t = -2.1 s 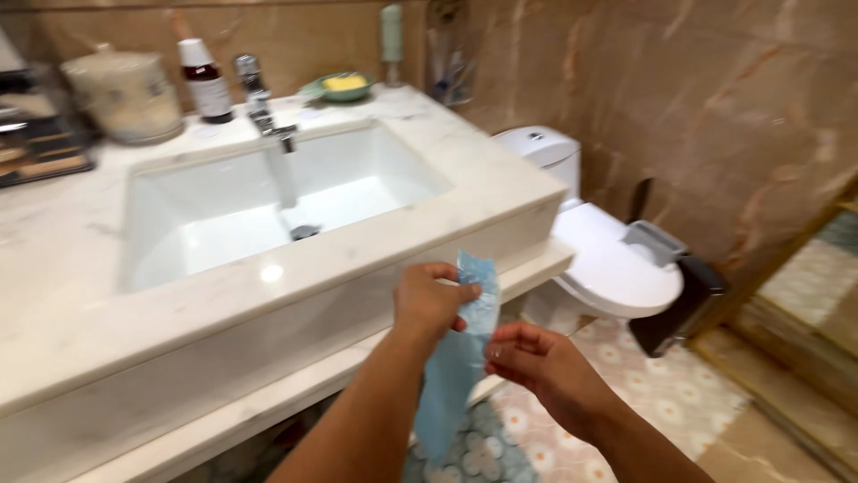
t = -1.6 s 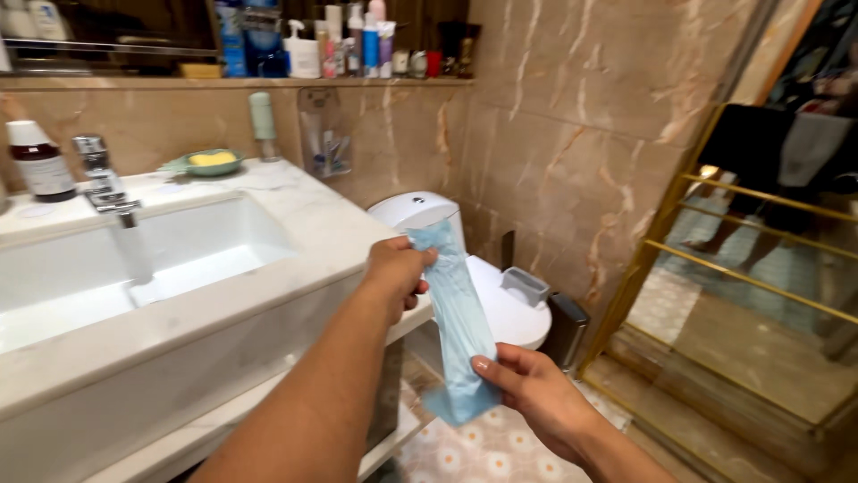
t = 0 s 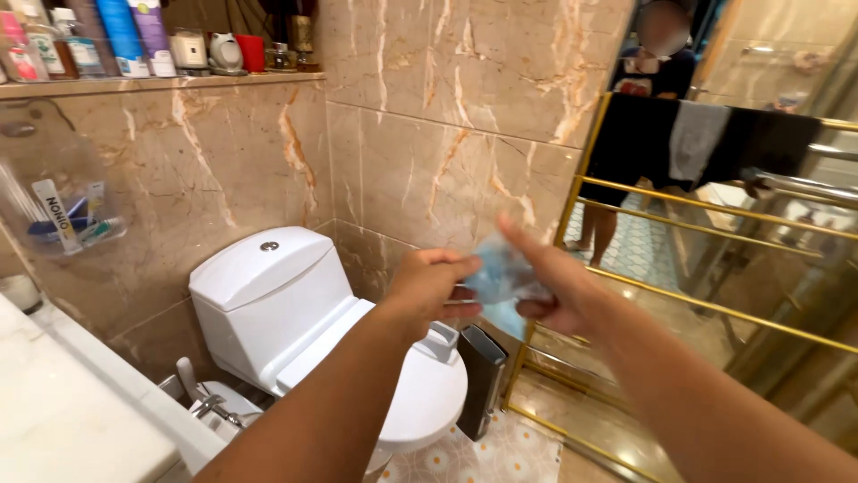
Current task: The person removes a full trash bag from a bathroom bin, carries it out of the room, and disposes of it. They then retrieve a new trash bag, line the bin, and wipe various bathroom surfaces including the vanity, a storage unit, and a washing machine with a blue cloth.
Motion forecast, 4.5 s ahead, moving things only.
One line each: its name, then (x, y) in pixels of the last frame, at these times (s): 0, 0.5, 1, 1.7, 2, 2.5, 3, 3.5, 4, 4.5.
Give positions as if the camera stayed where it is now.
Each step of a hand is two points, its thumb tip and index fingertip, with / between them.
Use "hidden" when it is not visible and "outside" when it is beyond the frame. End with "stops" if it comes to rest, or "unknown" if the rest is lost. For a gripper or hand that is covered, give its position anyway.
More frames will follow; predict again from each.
light blue trash bag: (501, 284) (494, 276) (480, 302) (458, 302) (461, 311) (423, 307) (348, 319) (358, 322) (395, 286) (429, 276)
gray inner bin bucket: (484, 345) (484, 345) (484, 345) (484, 345) (484, 345) (479, 316) (419, 299) (402, 335) (414, 298) (414, 298)
left hand: (475, 261)/(470, 269) (480, 264)/(475, 269) (439, 293)/(437, 296) (426, 303)/(413, 307) (426, 310)/(422, 326) (393, 310)/(392, 325) (310, 328)/(315, 347) (309, 334)/(320, 356) (342, 266)/(356, 284) (365, 303)/(370, 320)
right hand: (503, 228)/(505, 264) (510, 235)/(504, 246) (501, 287)/(497, 291) (487, 318)/(488, 326) (475, 347)/(476, 344) (485, 311)/(480, 304) (417, 289)/(409, 283) (390, 325)/(386, 320) (394, 282)/(374, 269) (429, 246)/(426, 251)

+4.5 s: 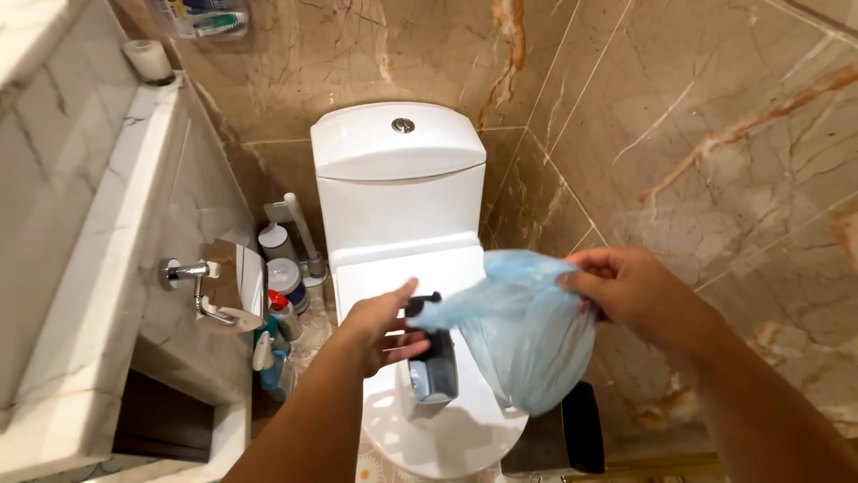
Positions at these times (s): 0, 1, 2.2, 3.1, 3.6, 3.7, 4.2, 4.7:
light blue trash bag: (523, 326) (434, 343) (433, 333) (428, 313) (432, 299) (435, 296) (426, 312) (422, 319)
left hand: (412, 288)/(411, 311) (431, 300)/(414, 322) (410, 312)/(399, 317) (387, 264)/(398, 281) (382, 261)/(397, 266) (395, 262)/(399, 276) (375, 305)/(396, 337) (373, 312)/(392, 317)
right hand: (563, 280)/(554, 282) (449, 324)/(453, 305) (444, 325)/(438, 324) (465, 277)/(465, 291) (469, 267)/(460, 274) (472, 261)/(464, 268) (471, 326)/(467, 355) (481, 332)/(472, 342)

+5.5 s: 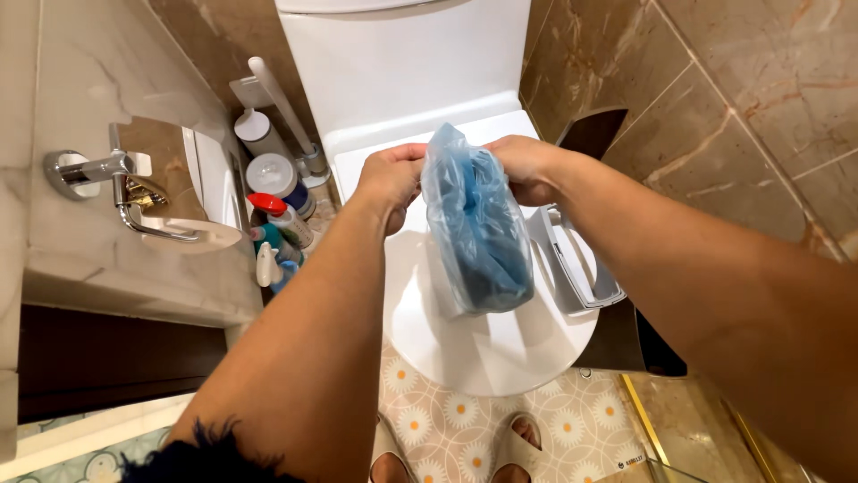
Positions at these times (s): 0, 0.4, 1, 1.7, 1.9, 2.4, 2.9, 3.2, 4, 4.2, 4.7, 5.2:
light blue trash bag: (476, 225) (461, 218) (487, 229) (486, 250) (491, 258) (587, 313) outside (803, 318) (674, 330) (682, 340) (674, 312) (674, 312)
gray inner bin bucket: (476, 262) (472, 260) (480, 276) (486, 305) (499, 317) (679, 415) outside (833, 335) (716, 336) (734, 341) hidden hidden
dark hinged bin lid with gray frame: (583, 221) (583, 221) (583, 221) (583, 221) (583, 221) (583, 221) (583, 221) (583, 221) (583, 221) (583, 221) (707, 188) outside
left hand: (441, 159)/(440, 156) (434, 169)/(434, 163) (436, 167)/(405, 157) (441, 161)/(427, 138) (453, 166)/(433, 132) (587, 209)/(521, 154) (769, 219)/(699, 200) (714, 237)/(667, 232) (698, 249)/(670, 252) (707, 255)/(678, 256) (617, 218)/(596, 201) (653, 196)/(672, 202)
right hand: (464, 161)/(456, 169) (449, 169)/(439, 201) (448, 152)/(433, 141) (469, 176)/(456, 146) (472, 181)/(457, 156) (590, 212)/(577, 195) (854, 252)/(851, 230) (774, 244)/(774, 227) (653, 276)/(648, 263) (653, 285)/(655, 262) (589, 231)/(594, 217) (755, 261)/(683, 261)

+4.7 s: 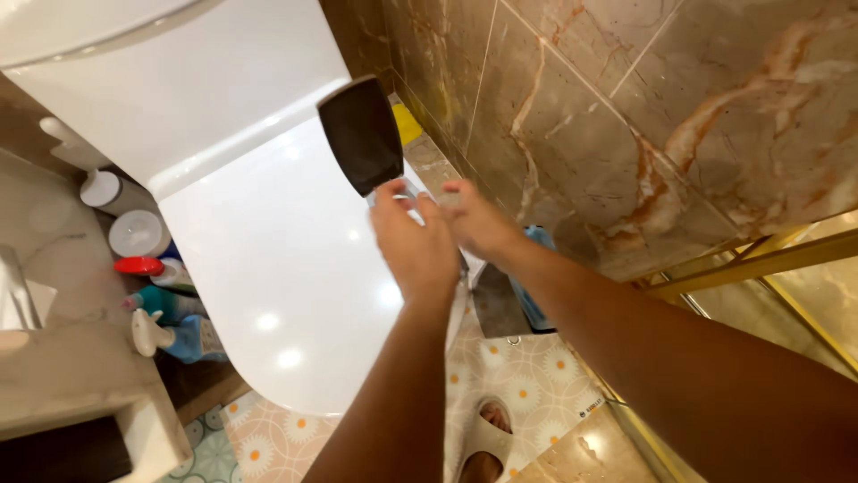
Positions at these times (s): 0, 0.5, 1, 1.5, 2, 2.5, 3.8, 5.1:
dark hinged bin lid with gray frame: (378, 168) (495, 242) (560, 256) (553, 261) (551, 268) (539, 260) (387, 5) outside
slim dark trash bin body: (507, 303) (507, 303) (507, 303) (507, 303) (507, 303) (507, 303) (380, 64) (346, 13)
left hand: (423, 199)/(404, 184) (439, 168)/(467, 167) (488, 237)/(490, 239) (502, 258)/(501, 262) (503, 265)/(501, 269) (505, 258)/(496, 254) (383, 62)/(335, 40) (311, 101)/(251, 90)
right hand: (439, 211)/(449, 192) (590, 198)/(537, 214) (592, 237)/(568, 244) (579, 241)/(556, 239) (564, 248)/(588, 229) (514, 317)/(559, 246) (400, 71)/(401, 1) (341, 104)/(341, 41)

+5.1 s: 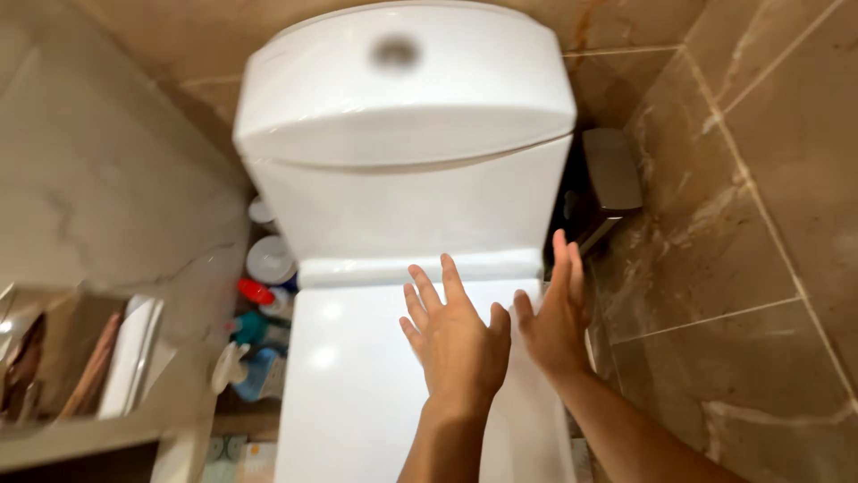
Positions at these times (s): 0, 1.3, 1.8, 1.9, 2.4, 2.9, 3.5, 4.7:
right hand: (521, 296)/(560, 238) outside outside outside outside outside outside unknown

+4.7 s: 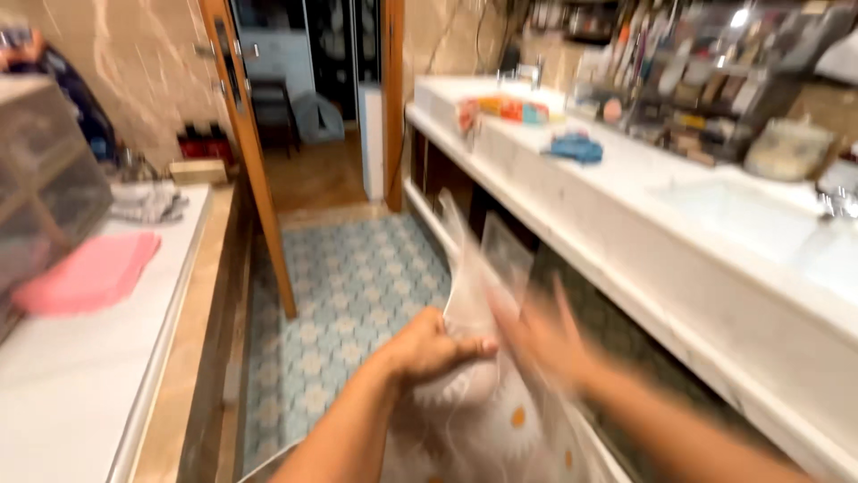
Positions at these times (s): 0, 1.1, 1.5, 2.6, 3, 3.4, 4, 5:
pink daisy-pattern floor mat: (489, 402) (411, 294) (447, 295) (427, 249) (483, 209) (490, 169) (419, 244) (365, 295)
left hand: (495, 344)/(491, 334) (279, 193)/(270, 223) (436, 261)/(371, 229) (349, 185)/(320, 177) (384, 251)/(317, 235) (417, 198)/(381, 216) (421, 181)/(408, 194) (340, 194)/(329, 195)
right hand: (583, 129)/(616, 78) (523, 256)/(512, 268) (413, 224)/(404, 229) (457, 178)/(444, 175) (461, 124)/(441, 116) (502, 12)/(488, 7) (475, 254)/(477, 252) (441, 275)/(445, 294)

